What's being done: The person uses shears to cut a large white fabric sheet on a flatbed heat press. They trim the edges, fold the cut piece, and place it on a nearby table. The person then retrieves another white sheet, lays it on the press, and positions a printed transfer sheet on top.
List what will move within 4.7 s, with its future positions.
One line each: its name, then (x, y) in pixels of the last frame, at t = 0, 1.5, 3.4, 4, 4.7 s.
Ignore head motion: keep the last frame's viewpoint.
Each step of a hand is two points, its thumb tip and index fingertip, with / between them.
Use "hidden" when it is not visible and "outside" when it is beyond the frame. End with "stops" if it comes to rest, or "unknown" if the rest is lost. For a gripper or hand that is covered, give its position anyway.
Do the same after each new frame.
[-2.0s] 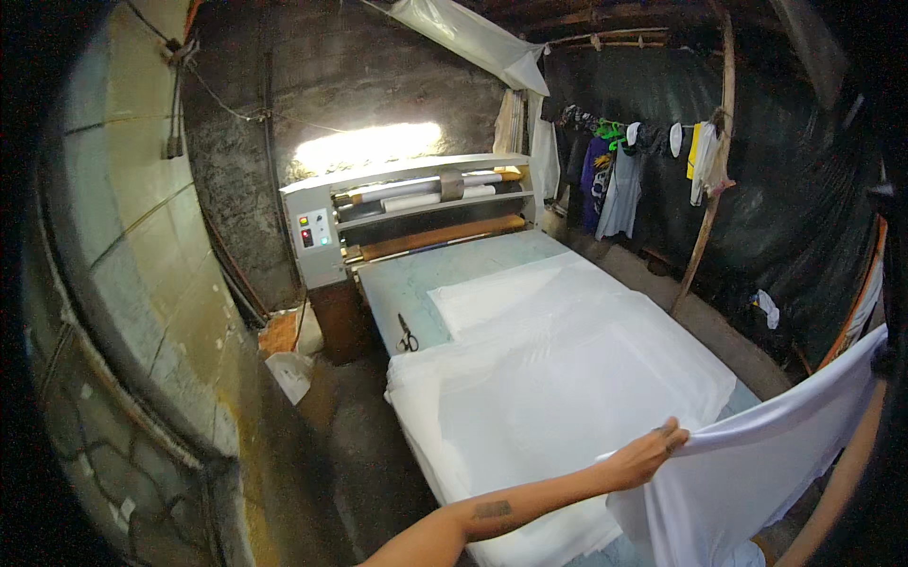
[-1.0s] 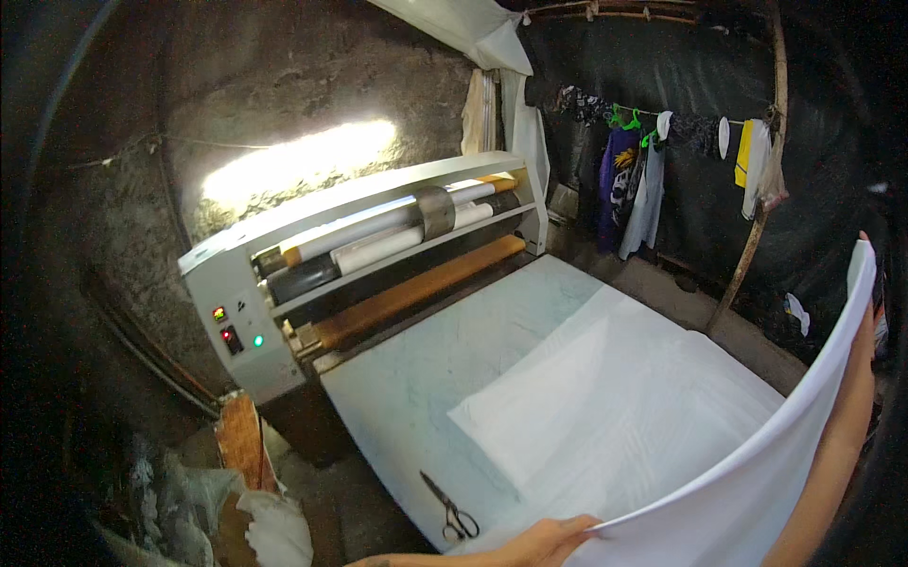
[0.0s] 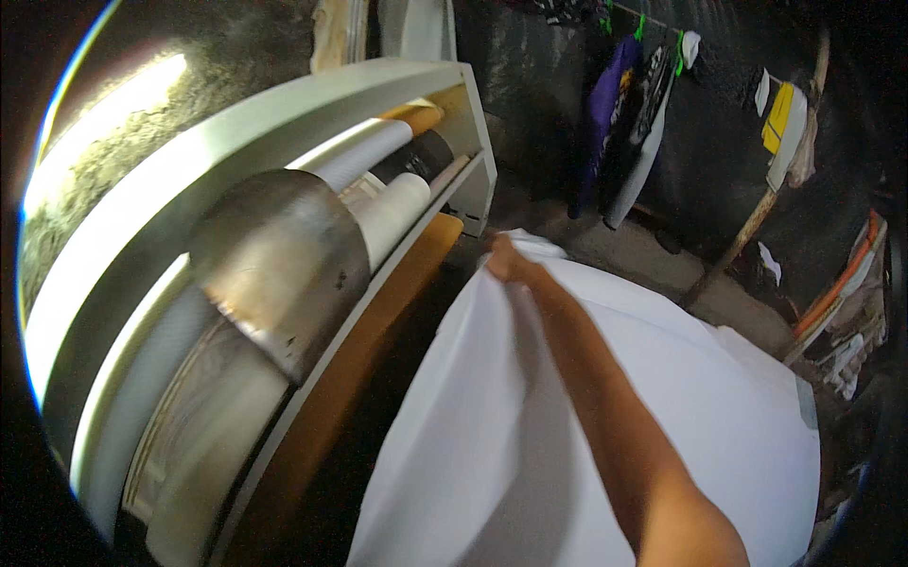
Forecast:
large white fabric sheet: (596, 418) (655, 539) (714, 445) stops
right hand: (487, 265)/(480, 248) outside unknown

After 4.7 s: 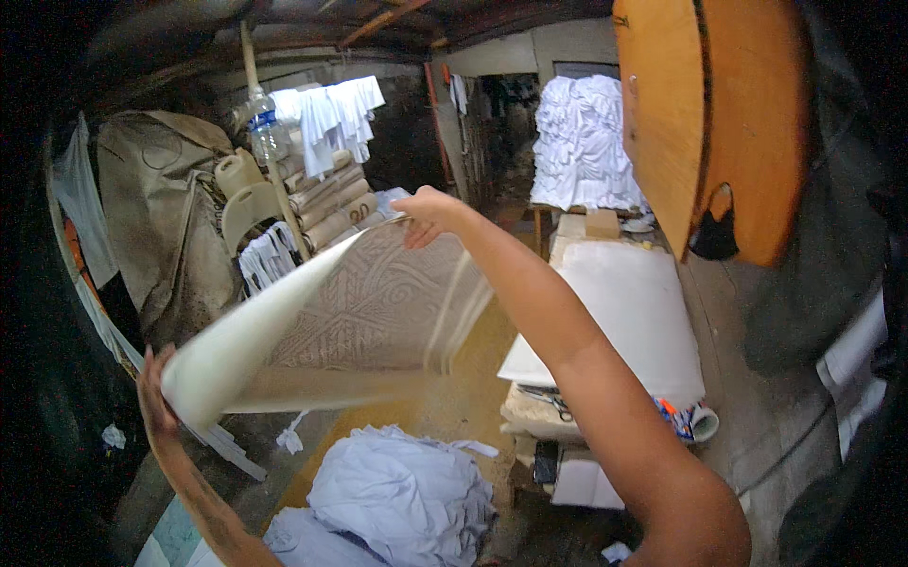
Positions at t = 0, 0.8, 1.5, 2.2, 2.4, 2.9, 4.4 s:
transfer sheet with faded brown pattern: (340, 319) (479, 272) (589, 343) (609, 324) (609, 332) (614, 339) (597, 330)
left hand: (146, 355)/(170, 348) (400, 405)/(393, 405) (508, 428)/(498, 411) (516, 371)/(511, 351) (513, 380)/(505, 364) (507, 387)/(499, 376) (435, 494)/(431, 484)
right hand: (391, 204)/(407, 221) (553, 260)/(556, 258) (661, 383)/(669, 380) (656, 387)/(673, 383) (655, 389)/(671, 382) (658, 397)/(665, 396) (669, 412)/(674, 407)

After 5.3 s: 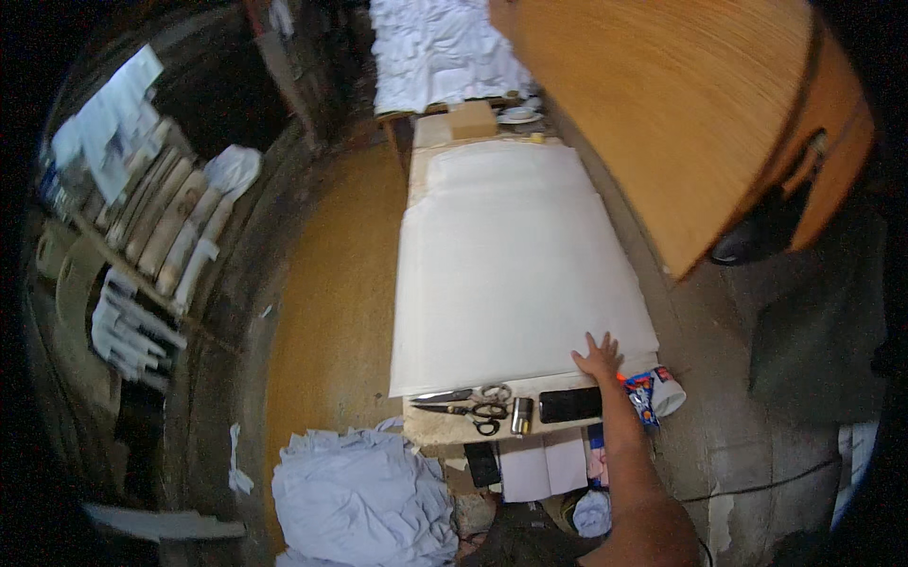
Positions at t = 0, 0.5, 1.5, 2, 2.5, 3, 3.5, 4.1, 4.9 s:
left hand: outside/(389, 566) outside outside outside unknown
right hand: (576, 354)/(593, 332) (472, 409)/(466, 390) outside outside outside outside outside unknown

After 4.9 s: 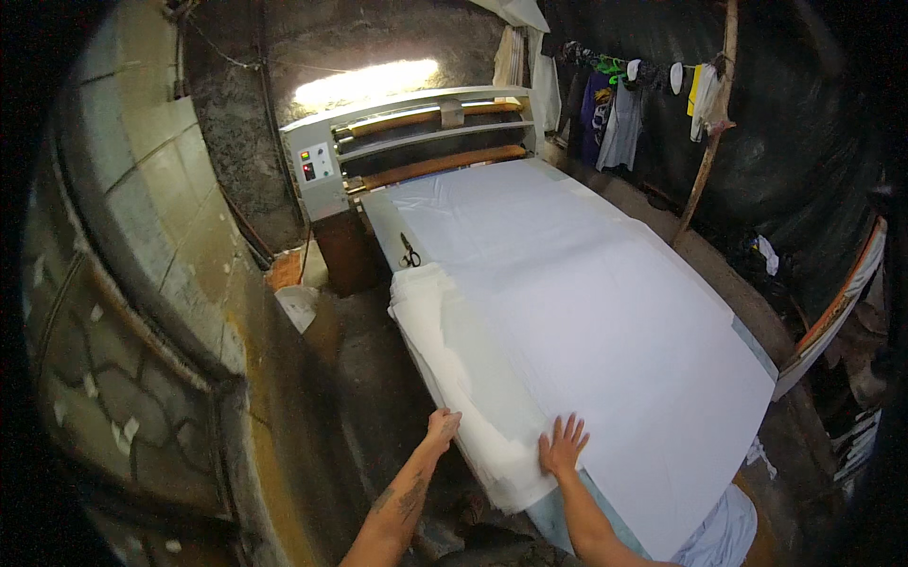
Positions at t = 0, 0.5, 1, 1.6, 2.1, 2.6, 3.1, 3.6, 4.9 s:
transfer sheet with dark jersey print: (490, 376) (489, 375) (487, 364) (488, 358) (491, 360) (433, 332) (383, 221) (710, 182) (638, 368)
left hand: (461, 414)/(458, 415) (490, 388)/(462, 397) (494, 379)/(471, 394) (482, 363)/(456, 369) (474, 357)/(467, 357) (349, 264)/(354, 265) (355, 25)/(363, 27) (520, 56)/(533, 59) (556, 281)/(558, 268)
right hand: (540, 438)/(562, 416) (479, 432)/(502, 409) (468, 406)/(486, 392) (465, 403)/(489, 386) (478, 402)/(489, 390) (446, 407)/(465, 368) (502, 328)/(506, 314) (845, 273)/(849, 269) (674, 477)/(667, 500)

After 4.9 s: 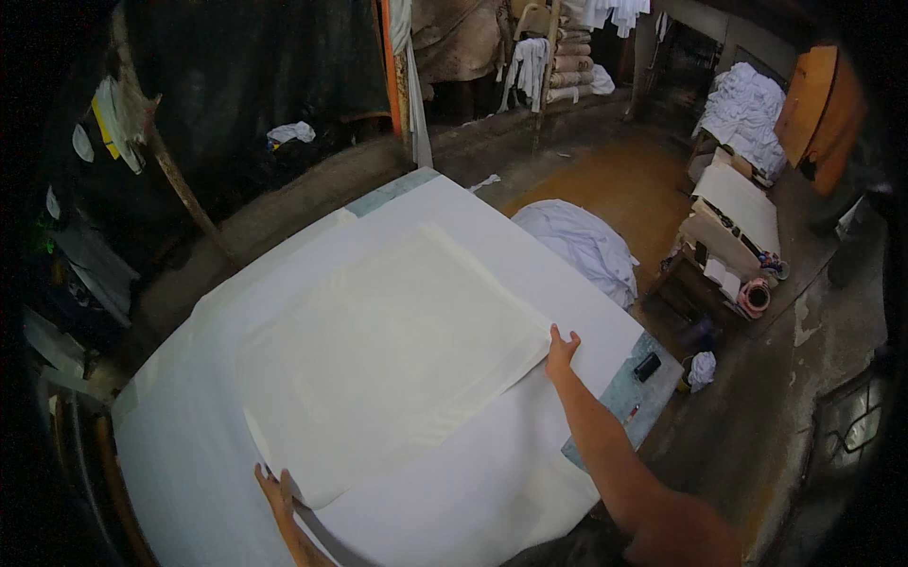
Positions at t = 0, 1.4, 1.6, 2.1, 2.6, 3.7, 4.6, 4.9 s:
large white fabric sheet: (426, 489) (426, 489) (426, 489) (426, 489) (426, 489) (426, 489) (426, 489) (132, 487)
transfer sheet with dark jersey print: (390, 361) (427, 340) (421, 336) (373, 367) stops
left hand: (283, 471)/(262, 463) (365, 463)/(341, 459) (364, 462)/(336, 462) (341, 480)/(312, 482) (299, 535)/(279, 529) outside outside outside
right hand: (549, 329)/(568, 332) (592, 291)/(592, 289) (598, 285)/(605, 275) (606, 316)/(614, 304) (445, 484)/(437, 466) outside (146, 486)/(138, 469) (127, 454)/(125, 437)

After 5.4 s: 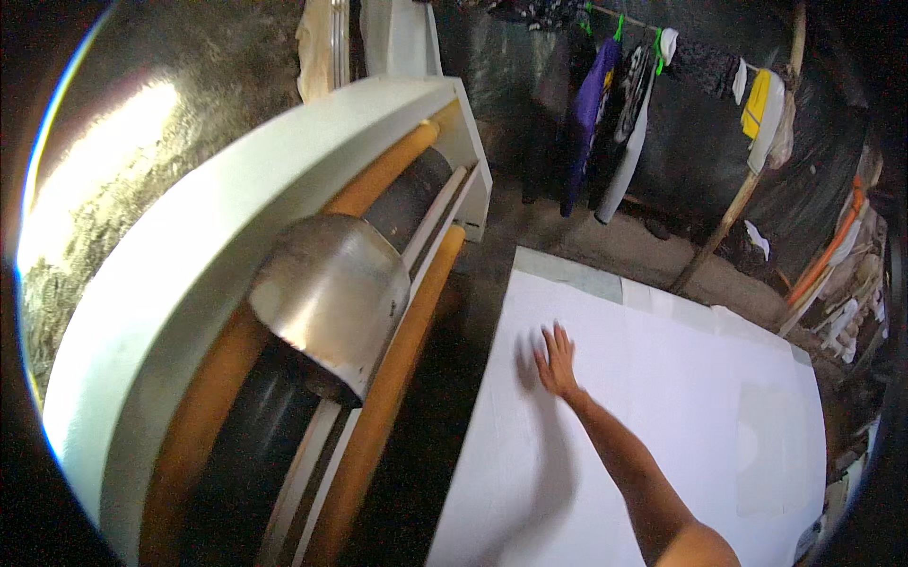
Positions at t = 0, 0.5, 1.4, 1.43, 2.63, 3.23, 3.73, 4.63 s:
right hand: (537, 353)/(545, 330) outside outside outside outside outside outside unknown

